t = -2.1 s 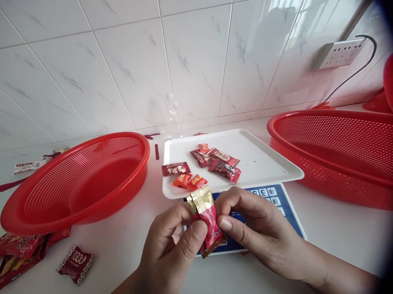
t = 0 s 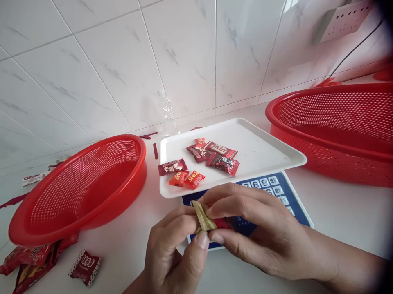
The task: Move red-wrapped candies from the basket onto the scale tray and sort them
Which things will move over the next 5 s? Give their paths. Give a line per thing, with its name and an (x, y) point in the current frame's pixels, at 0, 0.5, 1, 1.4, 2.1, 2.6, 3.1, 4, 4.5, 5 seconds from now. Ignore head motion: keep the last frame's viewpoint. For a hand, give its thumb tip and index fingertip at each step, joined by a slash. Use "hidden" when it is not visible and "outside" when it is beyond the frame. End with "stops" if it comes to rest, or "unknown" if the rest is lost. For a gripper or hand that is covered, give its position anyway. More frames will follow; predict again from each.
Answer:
red and gold cranberry candy packet: (215, 221) (221, 234) (212, 229) (217, 241) (200, 233) (201, 239) (200, 238) (228, 231) (229, 236) (222, 231)
left hand: (208, 230)/(226, 244) (214, 244)/(232, 255) (191, 236)/(211, 221) (229, 255)/(215, 211) (180, 224)/(207, 235) (176, 215)/(192, 245) (179, 215)/(194, 242) (246, 270)/(240, 257) (243, 268)/(252, 263) (244, 274)/(238, 248)
right hand: (212, 235)/(209, 227) (215, 226)/(221, 228) (220, 215)/(225, 216) (213, 222)/(218, 225) (213, 246)/(225, 247) (210, 274)/(224, 261) (211, 259)/(226, 252) (220, 206)/(235, 209) (225, 195)/(231, 212) (221, 198)/(238, 218)

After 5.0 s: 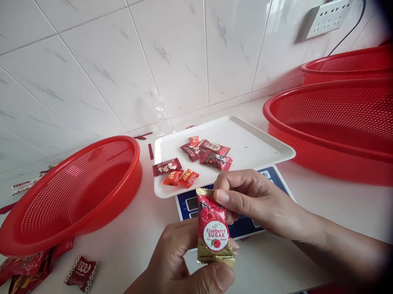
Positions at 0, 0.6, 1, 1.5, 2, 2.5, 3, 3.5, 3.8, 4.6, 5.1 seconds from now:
red and gold cranberry candy packet: (214, 227) (214, 228) (215, 228) (215, 226) (213, 224) (210, 224) (209, 220) (209, 215) (208, 217) (201, 224) (207, 227)
left hand: (234, 267)/(231, 243) (245, 284)/(239, 249) (247, 287)/(239, 252) (238, 267)/(238, 249) (231, 257)/(235, 246) (232, 261)/(231, 249) (230, 255)/(229, 250) (216, 232)/(233, 238) (198, 229)/(228, 236) (188, 218)/(196, 230) (188, 215)/(192, 239)
right hand: (210, 195)/(229, 214) (208, 194)/(229, 214) (208, 195)/(232, 214) (210, 195)/(233, 213) (217, 191)/(235, 211) (217, 194)/(228, 214) (212, 224)/(224, 231) (209, 223)/(224, 229) (213, 228)/(220, 221) (205, 205)/(220, 231) (207, 200)/(225, 236)

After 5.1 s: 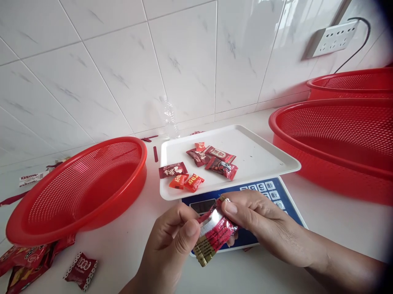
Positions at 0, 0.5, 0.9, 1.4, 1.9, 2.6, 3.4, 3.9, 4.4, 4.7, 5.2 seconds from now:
red and gold cranberry candy packet: (214, 230) (207, 219) (205, 216) (210, 223) (212, 239) (214, 240) (206, 234) (201, 256) (203, 253) (208, 256) (208, 230)
left hand: (197, 217)/(199, 241) (196, 223)/(212, 227) (195, 214)/(207, 219) (204, 230)/(206, 215) (211, 246)/(214, 238) (209, 243)/(213, 239) (205, 246)/(202, 228) (224, 260)/(215, 272) (244, 271)/(228, 251) (234, 260)/(227, 249) (200, 234)/(193, 198)
right hand: (217, 203)/(231, 241) (219, 204)/(219, 248) (219, 208)/(217, 239) (213, 234)/(205, 220) (225, 244)/(208, 236) (223, 243)/(208, 235) (223, 247)/(208, 227) (225, 256)/(206, 245) (235, 260)/(210, 248) (231, 280)/(206, 249) (237, 276)/(209, 232)

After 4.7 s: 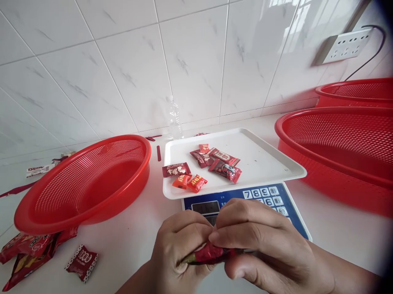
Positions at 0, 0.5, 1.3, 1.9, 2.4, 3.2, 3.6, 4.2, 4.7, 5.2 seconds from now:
red and gold cranberry candy packet: (211, 254) (212, 229) (219, 224) (220, 234) (214, 238) (223, 233) (220, 233) (216, 236) (208, 226) (207, 228)
left hand: (236, 260)/(229, 249) (203, 233)/(198, 197) (222, 228)/(216, 256) (200, 219)/(206, 260) (192, 220)/(198, 250) (202, 228)/(205, 248) (203, 231)/(205, 254) (208, 233)/(202, 256) (198, 217)/(200, 247) (195, 216)/(191, 248)
right hand: (235, 278)/(209, 247) (241, 274)/(214, 231) (216, 229)/(233, 252) (226, 212)/(237, 247) (221, 220)/(242, 251) (212, 259)/(244, 251) (220, 244)/(238, 259) (223, 234)/(237, 259) (216, 237)/(234, 261) (220, 231)/(238, 257)

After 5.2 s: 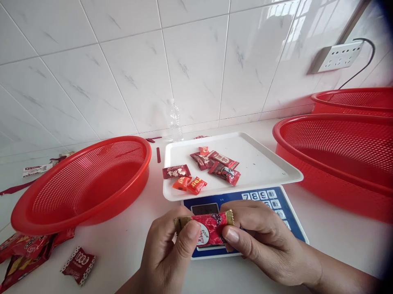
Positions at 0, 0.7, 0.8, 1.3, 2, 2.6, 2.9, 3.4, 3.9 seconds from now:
red and gold cranberry candy packet: (208, 229) (213, 233) (213, 233) (212, 232) (212, 227) (210, 223) (211, 216) (211, 220) (217, 232)
left hand: (196, 218)/(191, 249) (208, 233)/(208, 250) (214, 234)/(209, 250) (218, 234)/(213, 251) (209, 229)/(216, 226) (204, 226)/(210, 230) (189, 215)/(195, 212) (210, 222)/(211, 216) (209, 226)/(209, 245)
right hand: (221, 232)/(238, 258) (217, 229)/(223, 244) (219, 228)/(224, 243) (217, 229)/(216, 234) (217, 228)/(213, 231) (219, 227)/(214, 230) (222, 214)/(221, 221) (218, 226)/(223, 235) (222, 236)/(220, 250)

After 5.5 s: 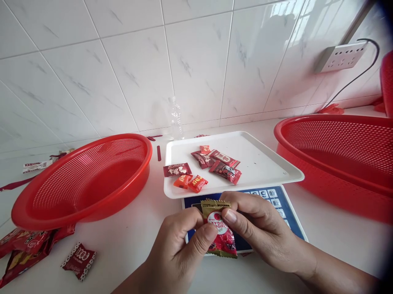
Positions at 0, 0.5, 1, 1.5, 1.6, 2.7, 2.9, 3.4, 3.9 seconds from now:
red and gold cranberry candy packet: (219, 229) (219, 222) (215, 214) (213, 218) (213, 218) (207, 220) (207, 222) (207, 216) (208, 217)
left hand: (216, 223)/(205, 247) (224, 228)/(213, 240) (210, 217)/(213, 219) (209, 222)/(216, 218) (210, 223)/(215, 217) (210, 220)/(213, 220) (209, 224)/(213, 230) (199, 209)/(201, 214) (208, 216)/(202, 212)
right hand: (220, 209)/(230, 231) (220, 206)/(227, 223) (220, 220)/(216, 209) (217, 222)/(221, 227) (217, 222)/(221, 228) (214, 221)/(216, 227) (213, 224)/(215, 230) (220, 213)/(222, 221) (223, 210)/(223, 221)

